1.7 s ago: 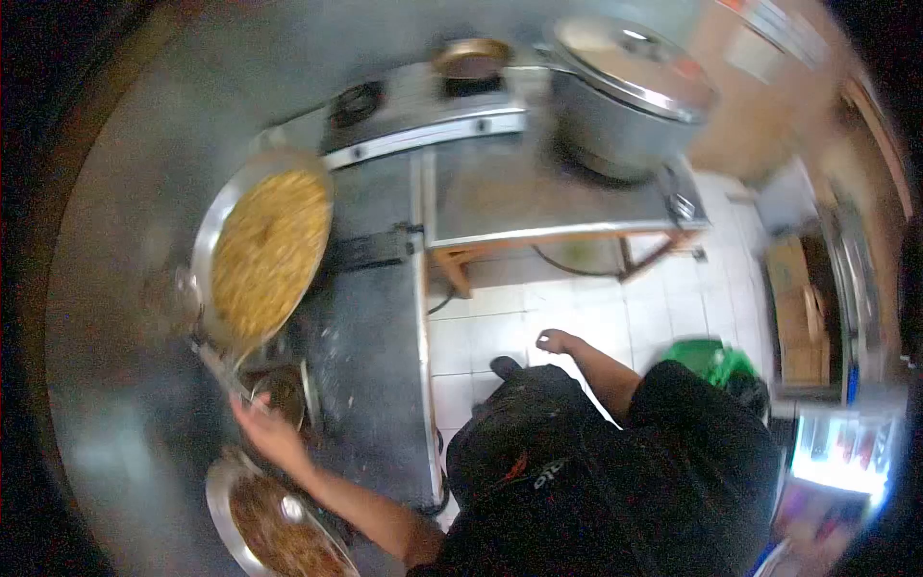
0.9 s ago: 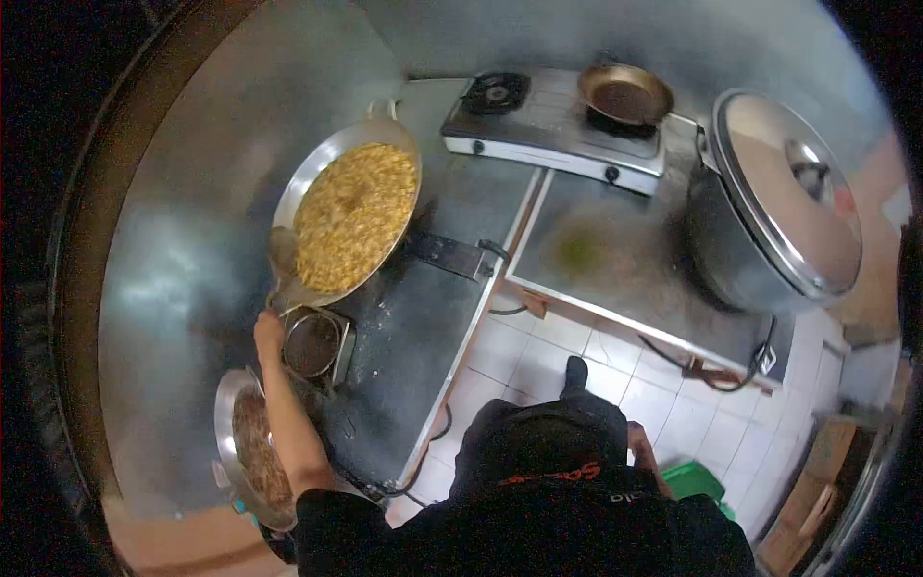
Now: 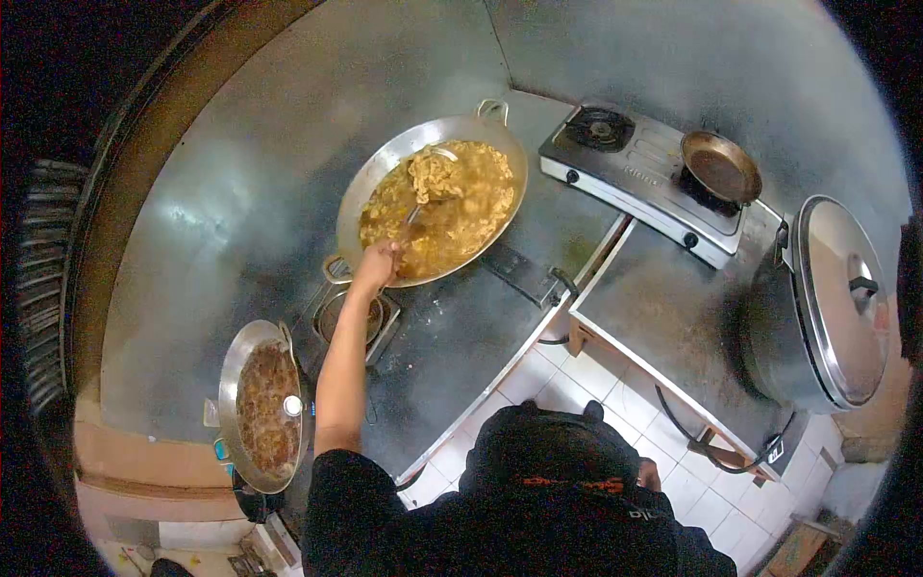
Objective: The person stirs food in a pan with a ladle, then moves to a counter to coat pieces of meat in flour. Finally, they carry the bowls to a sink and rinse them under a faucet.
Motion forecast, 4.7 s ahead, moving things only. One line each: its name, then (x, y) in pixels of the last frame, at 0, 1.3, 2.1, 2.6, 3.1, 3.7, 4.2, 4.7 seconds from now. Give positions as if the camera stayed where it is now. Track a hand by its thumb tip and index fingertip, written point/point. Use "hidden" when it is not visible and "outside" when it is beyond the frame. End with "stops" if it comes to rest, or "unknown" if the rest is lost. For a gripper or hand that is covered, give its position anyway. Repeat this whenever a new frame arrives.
metal ladle: (427, 185) (385, 210) (423, 161) (418, 172) (379, 188) (343, 323) (328, 201) (392, 242)
left hand: (394, 240)/(400, 248) (418, 220)/(423, 225) (389, 221)/(388, 224) (380, 239)/(380, 237) (357, 275)/(366, 269) (354, 357)/(347, 353) (312, 282)/(307, 273) (371, 262)/(380, 262)
right hand: (636, 457)/(632, 455) (629, 458)/(627, 458) (627, 454)/(626, 451) (635, 443)/(632, 442) (634, 444)/(632, 443) (631, 442)/(629, 438) (634, 431)/(632, 433) (631, 456)/(629, 455)

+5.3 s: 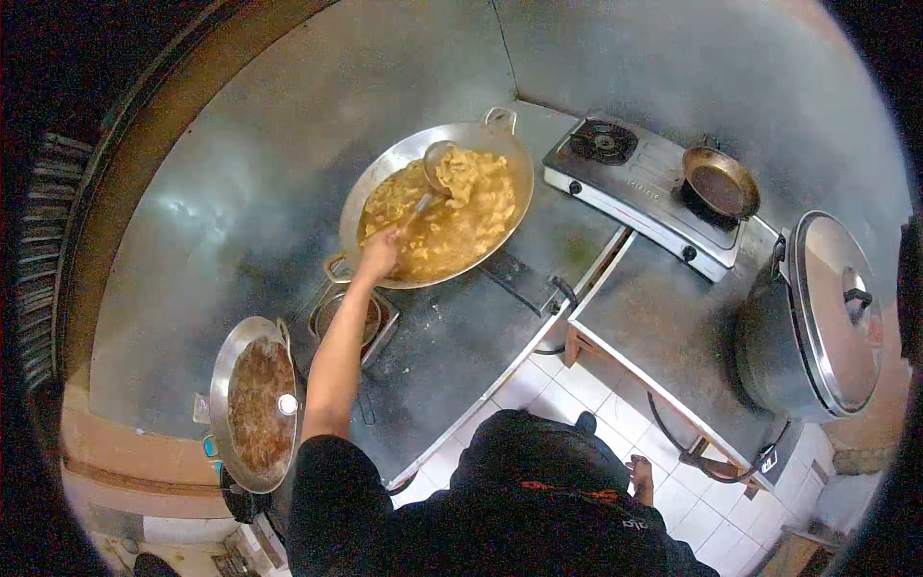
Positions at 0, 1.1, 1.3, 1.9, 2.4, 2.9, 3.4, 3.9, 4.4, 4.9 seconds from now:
metal ladle: (438, 173) (276, 257) (312, 302) (352, 333) hidden hidden hidden hidden hidden hidden
left hand: (397, 234)/(403, 234) (320, 337)/(313, 326) (349, 368)/(332, 352) (435, 390)/(428, 371) (637, 491)/(635, 490) (743, 513)/(742, 513) (793, 542)/(791, 541) unknown
right hand: (633, 454)/(631, 453) (625, 455)/(621, 456) (617, 448)/(615, 449) (621, 508)/(621, 506) outside outside outside outside unknown

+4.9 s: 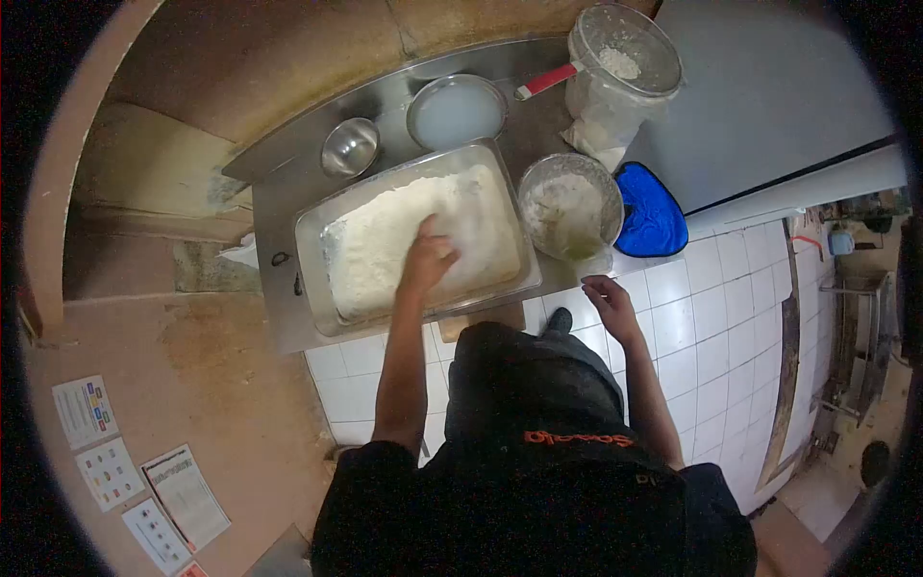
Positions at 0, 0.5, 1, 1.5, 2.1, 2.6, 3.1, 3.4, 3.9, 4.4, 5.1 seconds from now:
crumpled clear plastic glove: (459, 224) (405, 209) (388, 225) (383, 214) (273, 148) (280, 226) (287, 230) (290, 215) stops
clear disposable plastic glove: (580, 234) (580, 234) (580, 234) (580, 234) (580, 234) (580, 234) (580, 234) (580, 234) (597, 233) (592, 192) (573, 212)
glass refrigerator door: (800, 188) (800, 188) (800, 188) (800, 188) (800, 188) (800, 188) (800, 188) (800, 188) (840, 244) (839, 227) (847, 291)
left hand: (454, 248)/(450, 241) (398, 234)/(395, 232) (377, 255)/(372, 251) (379, 252)/(375, 247) (257, 153)/(256, 155) (266, 214)/(263, 216) (273, 225)/(267, 221) (443, 234)/(446, 222) (609, 228)/(604, 225) (588, 179)/(579, 175) (567, 192)/(568, 190)
right hand: (589, 287)/(587, 280) (601, 283)/(598, 277) (533, 279)/(533, 280) (549, 287)/(544, 287) (604, 320)/(604, 320) (613, 384)/(613, 386) (630, 341)/(630, 339) (718, 302)/(716, 301) (786, 229)/(775, 220) (801, 250)/(789, 234) (814, 374)/(813, 365)

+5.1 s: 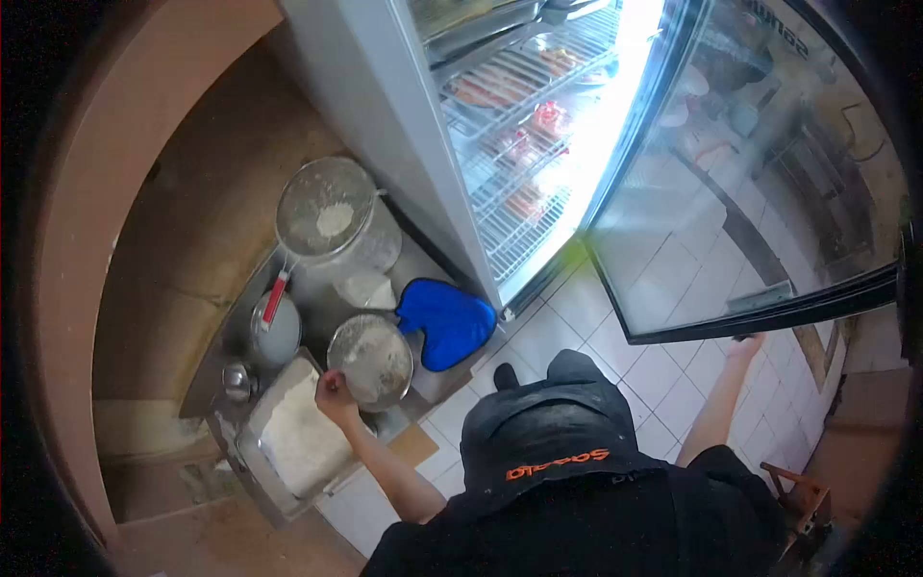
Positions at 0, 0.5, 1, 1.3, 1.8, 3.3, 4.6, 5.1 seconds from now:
clear disposable plastic glove: (366, 372) (372, 362) (405, 332) hidden hidden (400, 279) (424, 281) (433, 287)
glass refrigerator door: (750, 188) (676, 174) stops
shiny steel mixing bowl: hidden (602, 61) (621, 72) (635, 84) (594, 213) (365, 349) (350, 353) (307, 381)
marinated meat pieces: hidden (602, 62) (619, 78) (629, 93) (588, 220) hidden (378, 347) (406, 366)
left hand: (339, 370)/(339, 368) (354, 376)/(347, 362) (413, 344)/(401, 324) (551, 229)/(526, 218) (594, 284)/(568, 274) (372, 390)/(338, 365) (354, 390)/(331, 368) (338, 416)/(294, 419)
right hand: (758, 316)/(752, 307) (619, 122)/(623, 105) (634, 101)/(636, 99) (656, 131)/(659, 126) (648, 233)/(648, 228) (427, 281)/(411, 268) (433, 267)/(423, 262) (435, 297)/(430, 270)

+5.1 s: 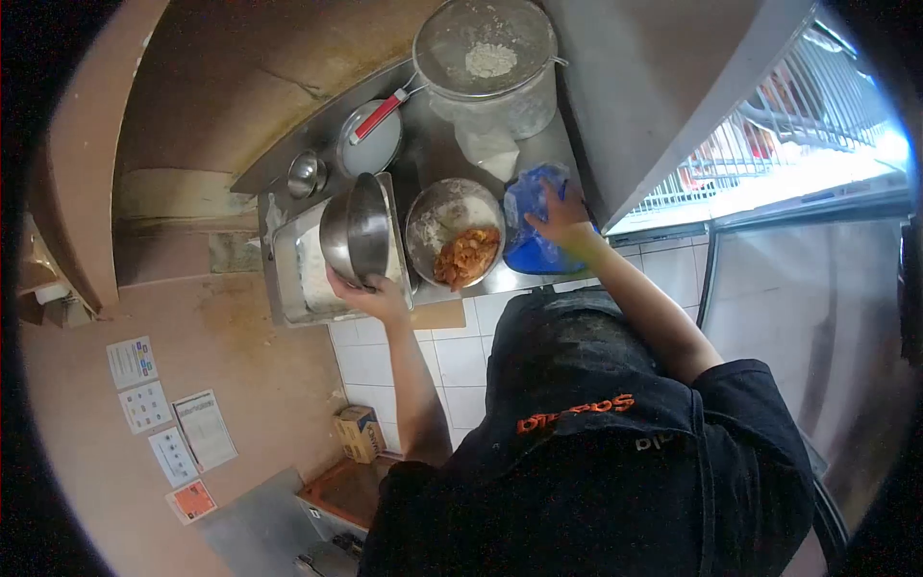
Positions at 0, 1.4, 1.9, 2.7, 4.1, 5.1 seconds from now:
clear disposable plastic glove: (537, 199) (523, 203) (523, 203) (523, 203) (523, 203) (494, 241)
shiny steel mixing bowl: (358, 234) (377, 278) (372, 275) (430, 164) stops
flour-dusted steel bowl: (454, 234) (436, 217) (445, 241) (458, 259) (460, 265) (452, 271)
marinated meat pieces: (466, 257) (445, 238) (451, 261) (473, 273) (472, 271) (463, 281)
left hand: (372, 277)/(328, 265) (385, 313)/(368, 308) (376, 307)/(374, 298) (418, 258)/(415, 264) (448, 304)/(451, 308) (539, 265)/(530, 269)
right hand: (532, 209)/(544, 180) (473, 243)/(460, 242) (491, 254)/(485, 252) (504, 261)/(514, 267) (506, 267)/(515, 266) (525, 271)/(509, 245)

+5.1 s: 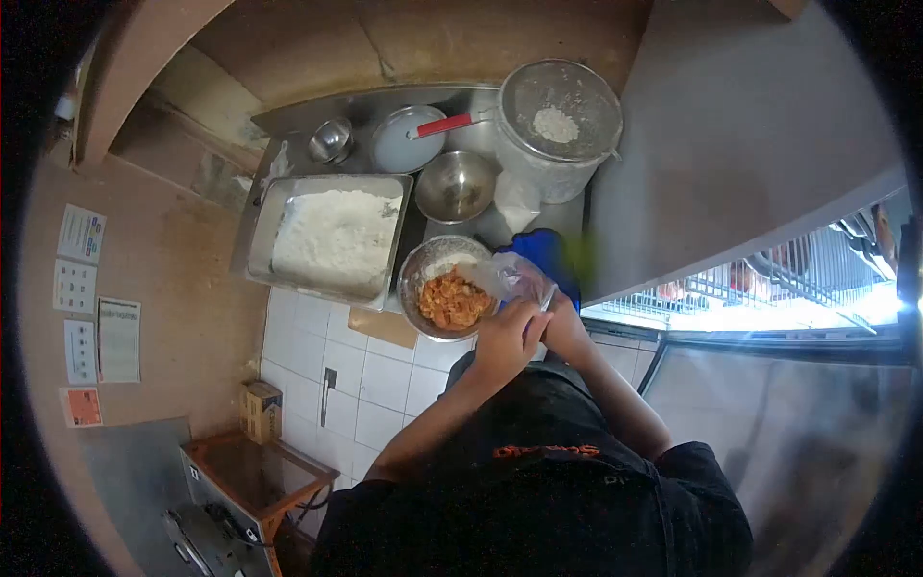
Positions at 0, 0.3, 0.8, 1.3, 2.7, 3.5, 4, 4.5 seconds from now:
clear disposable plastic glove: (509, 278) (541, 286) (501, 265) (535, 273) hidden hidden hidden hidden
glass refrigerator door: (772, 433) (772, 433) (772, 433) (772, 433) (786, 468) (768, 327) stops
clear plastic bag of flour: (516, 202) (516, 202) (516, 202) (516, 202) (488, 333) (423, 373) (357, 263) (410, 320)
left hand: (545, 312)/(536, 312) (544, 318)/(532, 308) (525, 308)/(521, 301) (539, 343)/(538, 336) (462, 330)/(455, 322) (351, 373)/(350, 371) (334, 311)/(376, 295) (355, 308)/(358, 297)
right hand: (525, 314)/(520, 287) (525, 293)/(525, 262) (547, 241)/(496, 235) (570, 239)/(538, 220) (644, 523)/(627, 529) (372, 391)/(371, 375) (255, 298)/(275, 299) (463, 300)/(470, 298)

